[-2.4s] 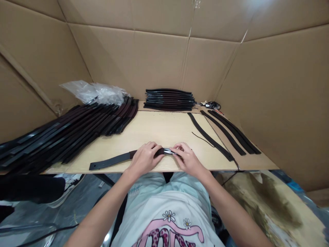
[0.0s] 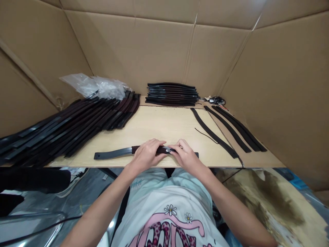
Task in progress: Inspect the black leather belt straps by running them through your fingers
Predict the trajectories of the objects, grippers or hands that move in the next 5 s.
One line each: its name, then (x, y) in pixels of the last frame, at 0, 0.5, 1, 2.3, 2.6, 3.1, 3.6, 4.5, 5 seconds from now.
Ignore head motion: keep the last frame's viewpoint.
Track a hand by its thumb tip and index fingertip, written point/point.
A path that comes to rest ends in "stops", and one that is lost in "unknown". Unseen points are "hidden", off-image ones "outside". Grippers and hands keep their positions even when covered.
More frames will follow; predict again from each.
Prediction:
small metal thread snips: (172, 150) (173, 150) (171, 152) (172, 151) (172, 151) (170, 152) (172, 151) (186, 145) (193, 142)
right hand: (172, 152)/(167, 147) (175, 151)/(169, 146) (171, 153)/(164, 147) (176, 152)/(170, 147) (176, 153)/(169, 149) (173, 154)/(166, 149) (176, 153)/(169, 148) (183, 148)/(180, 143) (179, 154)/(173, 148)

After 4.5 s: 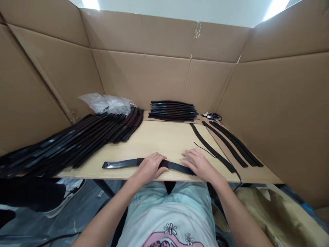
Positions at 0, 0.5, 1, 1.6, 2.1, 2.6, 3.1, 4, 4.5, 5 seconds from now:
black strap with dark red wrapped middle: (150, 163) (147, 162) (154, 160) (146, 130) (134, 127) (131, 128) (134, 124) (136, 122) (139, 123) (139, 123)
small metal thread snips: (185, 158) (191, 156) (191, 156) (191, 156) (190, 155) (191, 155) (192, 155) (192, 155) (197, 157) (230, 151)
left hand: (168, 168)/(167, 161) (164, 164)/(168, 161) (136, 152)/(148, 145) (129, 142)/(127, 139) (120, 143)/(121, 142) (118, 149)/(124, 144) (122, 141)/(127, 139) (129, 136)/(132, 131) (140, 142)/(143, 142) (139, 142)/(142, 143)
right hand: (183, 161)/(181, 156) (179, 167)/(174, 161) (186, 165)/(184, 168) (197, 148)/(196, 145) (191, 151)/(191, 152) (190, 152)/(190, 154) (190, 153)/(190, 154) (190, 156)/(190, 153) (198, 160)/(195, 156) (228, 153)/(229, 153)

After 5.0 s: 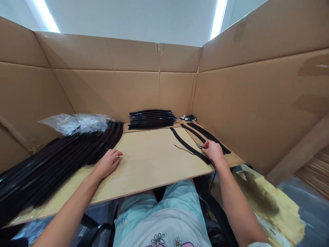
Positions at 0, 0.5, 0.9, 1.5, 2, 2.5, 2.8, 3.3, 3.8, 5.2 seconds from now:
plain black curved strap: (190, 148) (190, 148) (193, 148) (193, 149) (181, 144) (158, 150) (154, 155) (162, 158) (156, 164) (164, 172)
thin dark cord: (213, 167) (213, 167) (196, 156) (177, 158) (142, 185) (132, 188) (130, 188) (110, 198) (155, 188) (167, 188)
left hand: (119, 158)/(122, 158) (165, 159)/(167, 156) (180, 150)/(180, 151) (144, 127)/(144, 128) (91, 155)/(88, 151) (114, 154)/(109, 153) (107, 155)/(109, 155) (64, 154)/(60, 155) (132, 165)/(139, 167) (151, 174)/(153, 172)
right hand: (204, 149)/(204, 148) (196, 155)/(197, 153) (197, 155)/(196, 151) (197, 157)/(195, 149) (187, 150)/(187, 157) (170, 158)/(169, 156) (168, 162)/(164, 156) (171, 161)/(171, 161) (168, 165)/(165, 162) (160, 171)/(159, 175)

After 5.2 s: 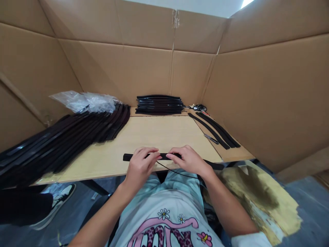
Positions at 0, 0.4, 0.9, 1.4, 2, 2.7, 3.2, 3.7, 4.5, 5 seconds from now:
plain black curved strap: (174, 156) (174, 158) (173, 159) (173, 160) (175, 160) (187, 152) (186, 150) (192, 147) (176, 159) (176, 159)
thin dark cord: (176, 172) (176, 173) (176, 174) (177, 176) (177, 175) (165, 168) (134, 169) (139, 169) (152, 168) (159, 171)
left hand: (159, 157)/(161, 156) (160, 159)/(161, 161) (159, 161)/(163, 161) (158, 161)/(165, 162) (158, 162)/(164, 162) (127, 145)/(129, 151) (84, 136)/(75, 140) unknown
right hand: (167, 155)/(165, 159) (164, 164)/(168, 161) (164, 160)/(171, 162) (165, 163)/(167, 160) (164, 160)/(169, 163) (174, 151)/(179, 155) (181, 150)/(185, 156) (185, 146)/(189, 152) (171, 159)/(175, 163) (171, 161)/(176, 164)

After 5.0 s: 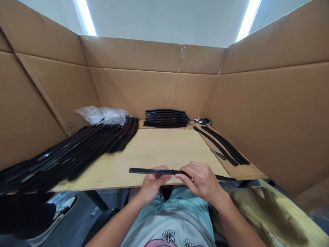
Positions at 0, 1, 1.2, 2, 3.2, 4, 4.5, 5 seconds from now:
plain black curved strap: (182, 174) (186, 176) (185, 177) (187, 170) (192, 175) (187, 178) stops
thin dark cord: (166, 185) (180, 191) (177, 190) (165, 176) (175, 183) (173, 187) stops
left hand: (172, 175)/(171, 178) (168, 180)/(171, 179) (163, 174)/(167, 176) (161, 180)/(160, 186) (168, 173)/(169, 170) (166, 173)/(168, 175) stops
right hand: (177, 175)/(183, 178) (170, 177)/(176, 179) (169, 180)/(175, 181) (178, 169)/(176, 168) (173, 172)/(172, 171) (170, 179)/(169, 172) (170, 176)/(169, 172) (170, 173)/(169, 172)

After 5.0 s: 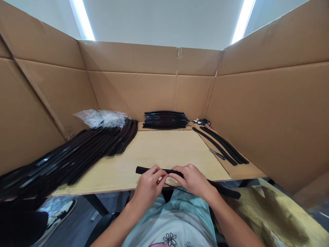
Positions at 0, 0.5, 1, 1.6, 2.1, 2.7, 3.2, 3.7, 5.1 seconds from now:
plain black curved strap: (187, 176) (187, 176) (186, 177) (179, 178) (182, 171) (191, 179) (191, 188) (184, 185) (177, 182)
thin dark cord: (175, 187) (178, 190) (178, 190) (179, 201) (184, 192) (173, 186) (174, 195) (160, 181) (171, 200)
left hand: (166, 175)/(168, 178) (166, 175)/(168, 178) (160, 174)/(161, 176) (169, 178)/(166, 181) (169, 171)/(169, 173) (167, 180)/(167, 184) (166, 180)/(164, 184) (160, 177)/(162, 185) (170, 188)/(172, 177)
right hand: (170, 175)/(169, 173) (171, 173)/(170, 174) (172, 176)/(177, 179) (173, 181)/(174, 182) (176, 171)/(176, 174) (172, 176)/(174, 177) (169, 187)/(172, 185) (167, 187)/(167, 181) (174, 184)/(168, 180)

